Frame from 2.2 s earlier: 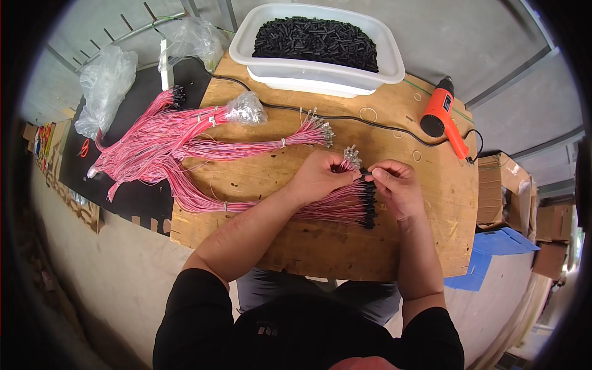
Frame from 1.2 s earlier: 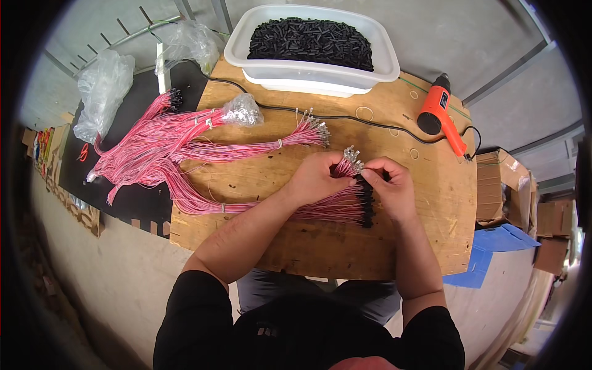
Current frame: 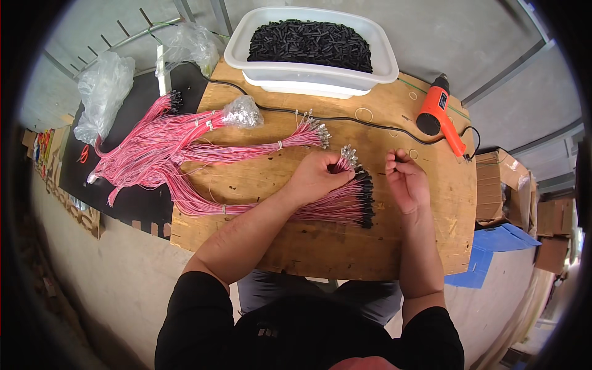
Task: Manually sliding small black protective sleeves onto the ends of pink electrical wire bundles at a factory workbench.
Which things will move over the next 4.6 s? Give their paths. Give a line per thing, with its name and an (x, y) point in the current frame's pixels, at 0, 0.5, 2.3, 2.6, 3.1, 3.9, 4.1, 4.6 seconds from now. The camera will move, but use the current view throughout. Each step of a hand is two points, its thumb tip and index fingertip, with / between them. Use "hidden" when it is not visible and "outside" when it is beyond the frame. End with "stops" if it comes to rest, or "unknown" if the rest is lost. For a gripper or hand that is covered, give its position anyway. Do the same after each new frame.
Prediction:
small black sleeve: (396, 158) (379, 162) (361, 170) (362, 173) (362, 175) hidden hidden hidden
right hand: (397, 158)/(397, 150) (386, 159)/(380, 153) (366, 173)/(366, 167) (377, 166)/(372, 165) (373, 171)/(368, 170) (375, 165)/(375, 161) (363, 176)/(363, 169) (366, 171)/(367, 170)

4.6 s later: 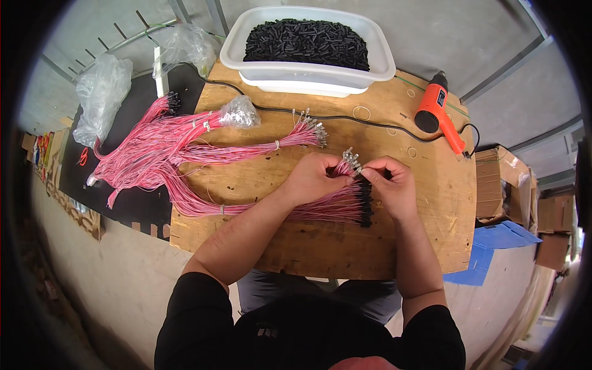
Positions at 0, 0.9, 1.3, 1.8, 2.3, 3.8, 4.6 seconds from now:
small black sleeve: hidden (390, 155) (383, 157) (382, 154) (364, 166) (360, 169) (359, 172)
left hand: (348, 182)/(348, 176) (348, 171)/(346, 172) (350, 170)/(347, 171) (349, 169)/(346, 171) (350, 170)/(347, 173) (348, 175)/(347, 174) (350, 178)/(348, 177)
right hand: (364, 170)/(365, 169) (392, 157)/(391, 147) (387, 159)/(382, 150) (387, 157)/(384, 149) (370, 172)/(371, 163) (370, 168)/(368, 163) (368, 170)/(364, 170)

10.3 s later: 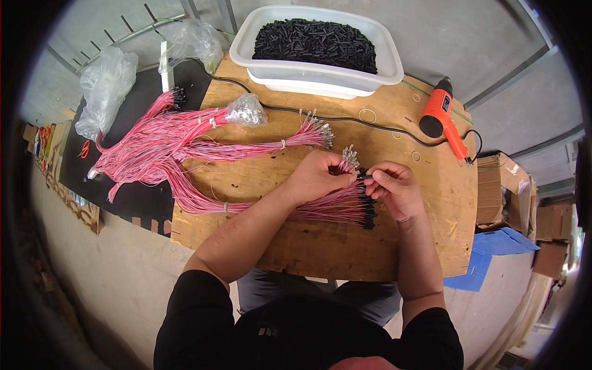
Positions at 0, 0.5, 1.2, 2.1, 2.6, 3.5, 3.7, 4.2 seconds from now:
bundle of pink wires with metal terminals: (345, 166) (346, 167) (344, 164) (355, 175) (353, 169) (353, 168) (354, 169) (350, 165)
handful of small black sleeves: hidden hidden hidden hidden (319, 55) (371, 41) (375, 41) (408, 138)
right hand: (378, 171)/(370, 171) (374, 172)/(368, 171) (392, 156)/(385, 161) (359, 51)/(357, 48) (317, 69)/(310, 54) (361, 26)/(356, 26) (365, 24)/(360, 24) (401, 113)/(394, 110)

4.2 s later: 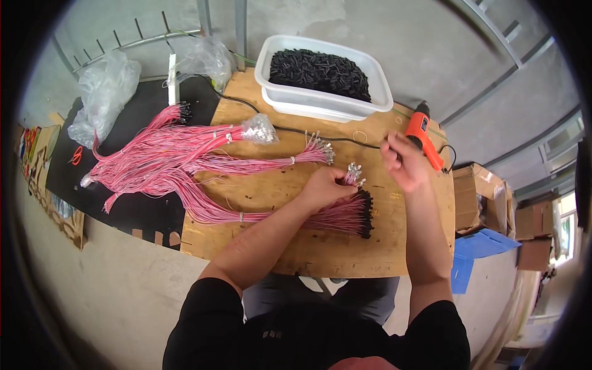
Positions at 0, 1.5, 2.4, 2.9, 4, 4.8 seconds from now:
handful of small black sleeves: (398, 156) (382, 188) (381, 189) (385, 195) (381, 190) (381, 190)
right hand: (392, 136)/(387, 134) (366, 189)/(367, 183) (366, 190)/(366, 187) (376, 182)/(370, 180) (368, 189)/(363, 188) (368, 189)/(363, 189)

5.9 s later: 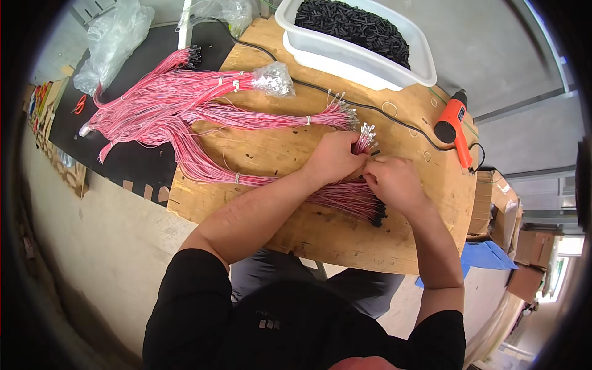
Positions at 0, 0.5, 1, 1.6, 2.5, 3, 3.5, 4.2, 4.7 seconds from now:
small black sleeve: hidden hidden (438, 163) (389, 156) (390, 157) (384, 158) (383, 160) (384, 160) (382, 165)
left hand: (366, 157)/(361, 152) (367, 156)/(362, 151) (370, 163)/(364, 157) (368, 161)/(364, 162) (371, 158)/(367, 162) stops
right hand: (371, 174)/(372, 173) (373, 174)/(373, 174) (439, 161)/(437, 162) (394, 160)/(395, 153) (393, 160)/(395, 154) (387, 161)/(387, 154) (388, 159)/(386, 154) (393, 157)/(390, 154) (394, 158)/(388, 157)

